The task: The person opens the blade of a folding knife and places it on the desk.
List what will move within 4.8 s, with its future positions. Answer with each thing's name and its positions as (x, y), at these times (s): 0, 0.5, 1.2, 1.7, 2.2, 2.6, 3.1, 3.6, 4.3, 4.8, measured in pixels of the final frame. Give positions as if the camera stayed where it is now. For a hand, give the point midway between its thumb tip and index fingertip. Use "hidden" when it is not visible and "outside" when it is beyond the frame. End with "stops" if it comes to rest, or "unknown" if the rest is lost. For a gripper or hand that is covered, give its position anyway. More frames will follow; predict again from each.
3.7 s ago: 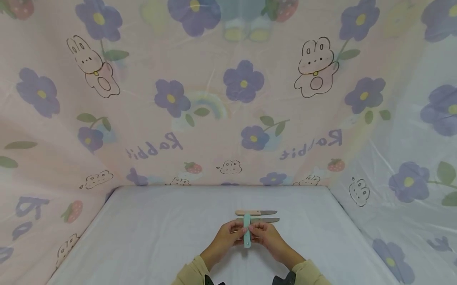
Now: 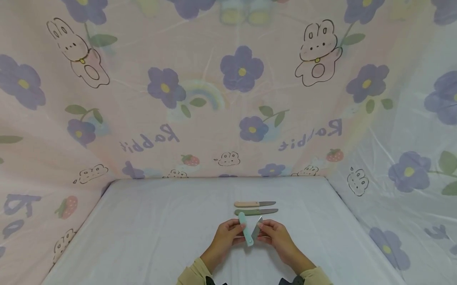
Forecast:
mint green folding knife: (247, 232) (247, 232) (249, 230) (249, 227) (250, 225) (250, 223) (250, 223) (254, 222) (260, 215) (257, 219)
right hand: (260, 227) (265, 226) (271, 227) (272, 227) (273, 227) (272, 229) (272, 229) (279, 224) (283, 216) (280, 221)

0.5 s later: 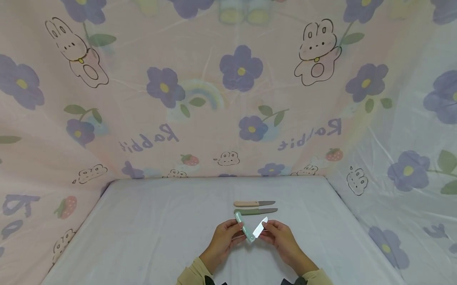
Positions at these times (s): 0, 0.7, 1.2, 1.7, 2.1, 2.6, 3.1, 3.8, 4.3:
mint green folding knife: (247, 232) (249, 229) (249, 227) (249, 225) (249, 223) (250, 223) (254, 221) (259, 215) (257, 218)
right hand: (265, 226) (270, 226) (272, 227) (273, 227) (272, 228) (272, 228) (279, 224) (283, 216) (279, 220)

